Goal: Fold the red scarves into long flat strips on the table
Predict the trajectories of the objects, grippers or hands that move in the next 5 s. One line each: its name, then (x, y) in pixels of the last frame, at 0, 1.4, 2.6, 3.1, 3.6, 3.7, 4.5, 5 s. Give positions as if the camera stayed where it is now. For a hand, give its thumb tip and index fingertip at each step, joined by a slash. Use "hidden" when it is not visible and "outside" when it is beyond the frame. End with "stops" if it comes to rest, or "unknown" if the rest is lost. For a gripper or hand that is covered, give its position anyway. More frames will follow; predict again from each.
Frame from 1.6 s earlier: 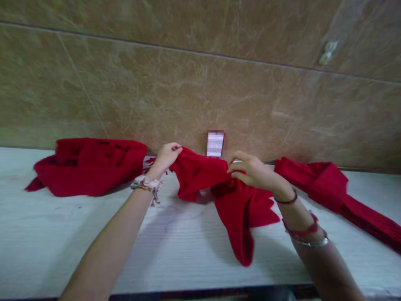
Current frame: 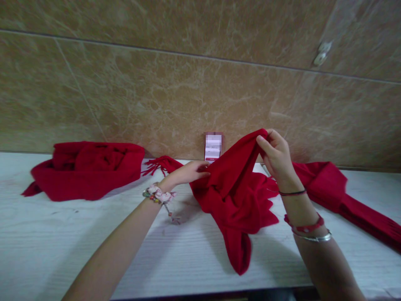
red fringed scarf: (233, 191) (222, 187) (217, 178) (215, 174) (192, 184) (187, 197) (188, 197) (188, 189)
left hand: (213, 174)/(214, 172) (203, 158)/(202, 161) (171, 147)/(169, 150) (144, 140)/(148, 139) unknown
right hand: (256, 136)/(257, 138) (235, 165)/(231, 158) (236, 149)/(237, 153) (219, 152)/(219, 154) (195, 148)/(193, 147) (190, 157)/(187, 152) (197, 234)/(188, 219) (203, 204)/(199, 206)

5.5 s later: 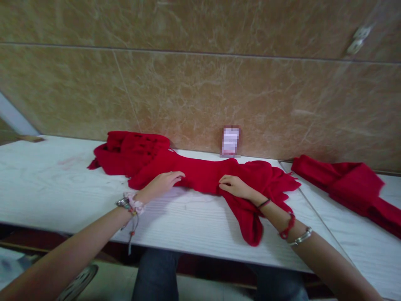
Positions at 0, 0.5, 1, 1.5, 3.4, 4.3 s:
red fringed scarf: (208, 176) (209, 175) (209, 175) (201, 179) (196, 185) (196, 184)
left hand: (180, 179)/(186, 178) (196, 195)/(197, 184) (192, 185)/(198, 183) (147, 186)/(155, 183) (130, 183)/(132, 179) (126, 173)/(131, 166)
right hand: (219, 186)/(217, 190) (213, 199)/(211, 189) (216, 190)/(213, 192) (213, 201)/(211, 203) (216, 206)/(209, 204) (216, 202)/(214, 207)

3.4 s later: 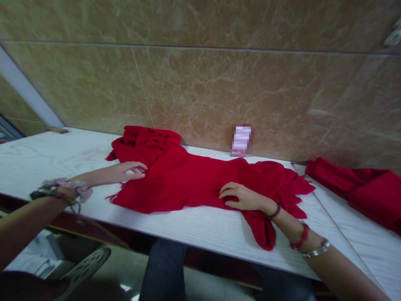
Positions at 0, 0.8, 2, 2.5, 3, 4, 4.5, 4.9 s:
left hand: (143, 175)/(145, 172) (140, 166)/(144, 159) (143, 145)/(137, 136) (157, 152)/(161, 151) (153, 148)/(155, 146) (131, 139)/(138, 133) (169, 150)/(172, 148) (161, 136)/(158, 134)

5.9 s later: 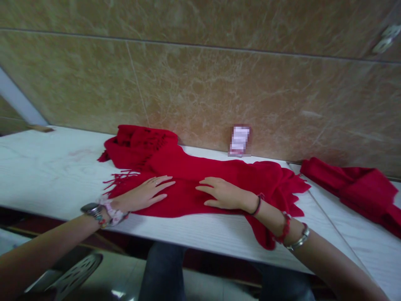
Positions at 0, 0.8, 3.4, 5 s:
red fringed scarf: (191, 184) (207, 186) (192, 183) (197, 173)
left hand: (168, 195)/(177, 182) (188, 197)/(194, 184) (208, 163)/(208, 157) (168, 148)/(177, 143)
right hand: (205, 205)/(197, 190) (268, 176)/(266, 166) (248, 139)/(242, 141) (271, 193)/(265, 179)

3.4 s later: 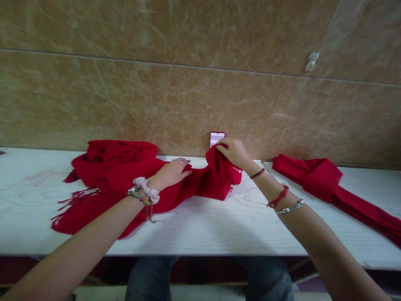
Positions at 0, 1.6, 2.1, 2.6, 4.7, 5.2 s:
red fringed scarf: (172, 192) (177, 182) (181, 184) (177, 175) (175, 198) (179, 204)
left hand: (188, 171)/(188, 165) (146, 161)/(155, 155) (169, 171)/(172, 172) unknown
right hand: (220, 145)/(216, 147) (247, 191)/(241, 179) (259, 211)/(251, 194) (282, 202)/(266, 199) (249, 169)/(247, 164) (253, 175)/(250, 169)

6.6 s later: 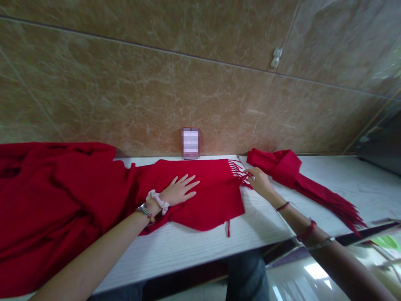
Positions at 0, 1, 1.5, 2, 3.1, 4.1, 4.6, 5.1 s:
right hand: (249, 178)/(242, 174) (257, 184)/(253, 177) (250, 210)/(241, 200) unknown

